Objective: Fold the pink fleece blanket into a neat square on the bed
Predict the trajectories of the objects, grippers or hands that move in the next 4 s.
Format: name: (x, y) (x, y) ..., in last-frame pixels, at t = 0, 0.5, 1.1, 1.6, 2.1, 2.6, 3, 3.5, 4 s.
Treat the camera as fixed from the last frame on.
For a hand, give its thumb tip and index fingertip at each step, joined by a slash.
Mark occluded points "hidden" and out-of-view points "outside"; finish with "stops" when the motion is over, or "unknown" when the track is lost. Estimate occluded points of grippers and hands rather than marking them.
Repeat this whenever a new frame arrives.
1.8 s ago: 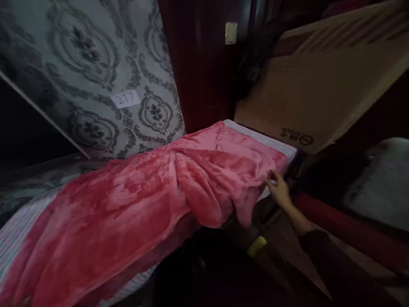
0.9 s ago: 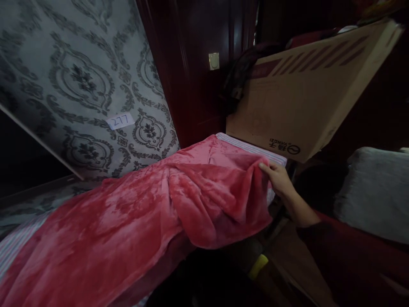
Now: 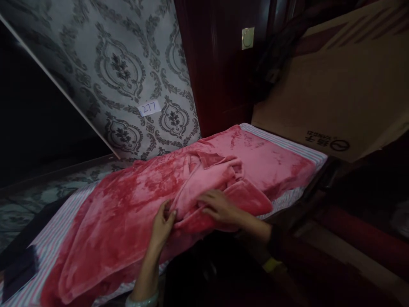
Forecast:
pink fleece blanket: (184, 189) (188, 189) (184, 194) (178, 198) (181, 197) (183, 196) stops
left hand: (175, 209)/(172, 201) (176, 212)/(176, 216) (174, 213)/(173, 219) (149, 200)/(148, 198) (141, 200)/(139, 202) (215, 165)/(215, 159) (216, 166)/(219, 168) (211, 167)/(215, 168) (210, 162)/(211, 163)
right hand: (204, 208)/(197, 201) (247, 187)/(246, 183) (209, 171)/(206, 172) (234, 131)/(231, 131) (217, 153)/(216, 153) (218, 162)/(214, 161) (220, 159)/(216, 162) (227, 153)/(223, 146) (222, 159)/(216, 153)

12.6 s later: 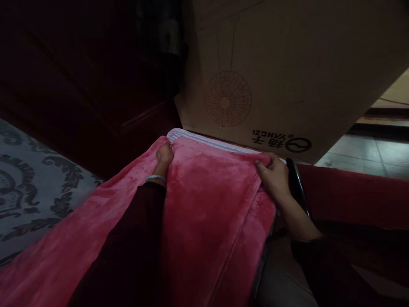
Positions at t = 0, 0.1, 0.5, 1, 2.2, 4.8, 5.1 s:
pink fleece blanket: (169, 256) (170, 257) (168, 254) (165, 248) (172, 243) outside outside
right hand: (256, 161)/(257, 160) (257, 160)/(258, 161) (261, 156)/(260, 160) (259, 157)/(259, 158) (259, 153)/(258, 148) outside outside

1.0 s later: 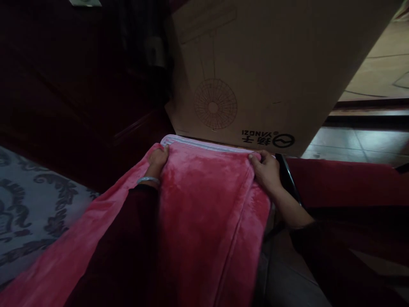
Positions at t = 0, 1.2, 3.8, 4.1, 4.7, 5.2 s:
pink fleece blanket: (166, 256) (173, 250) outside hidden hidden outside
left hand: (166, 146)/(164, 152) (171, 143)/(169, 140) outside unknown
right hand: (249, 156)/(249, 157) (249, 151)/(248, 147) outside outside outside outside

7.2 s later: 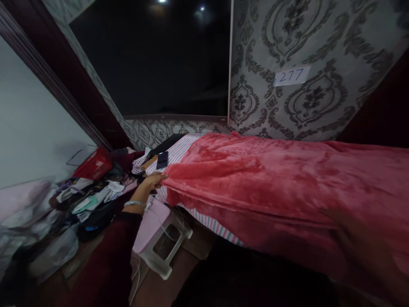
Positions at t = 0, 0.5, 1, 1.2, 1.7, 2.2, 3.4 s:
pink fleece blanket: (288, 186) (287, 185) (260, 179) (253, 174) (234, 170) (239, 168) (244, 169)
left hand: (174, 171)/(166, 171) (174, 161)/(170, 163) (170, 179)/(166, 184) (170, 181)/(167, 187) (168, 168)/(168, 173) (174, 167)/(175, 173) (176, 165)/(174, 170)

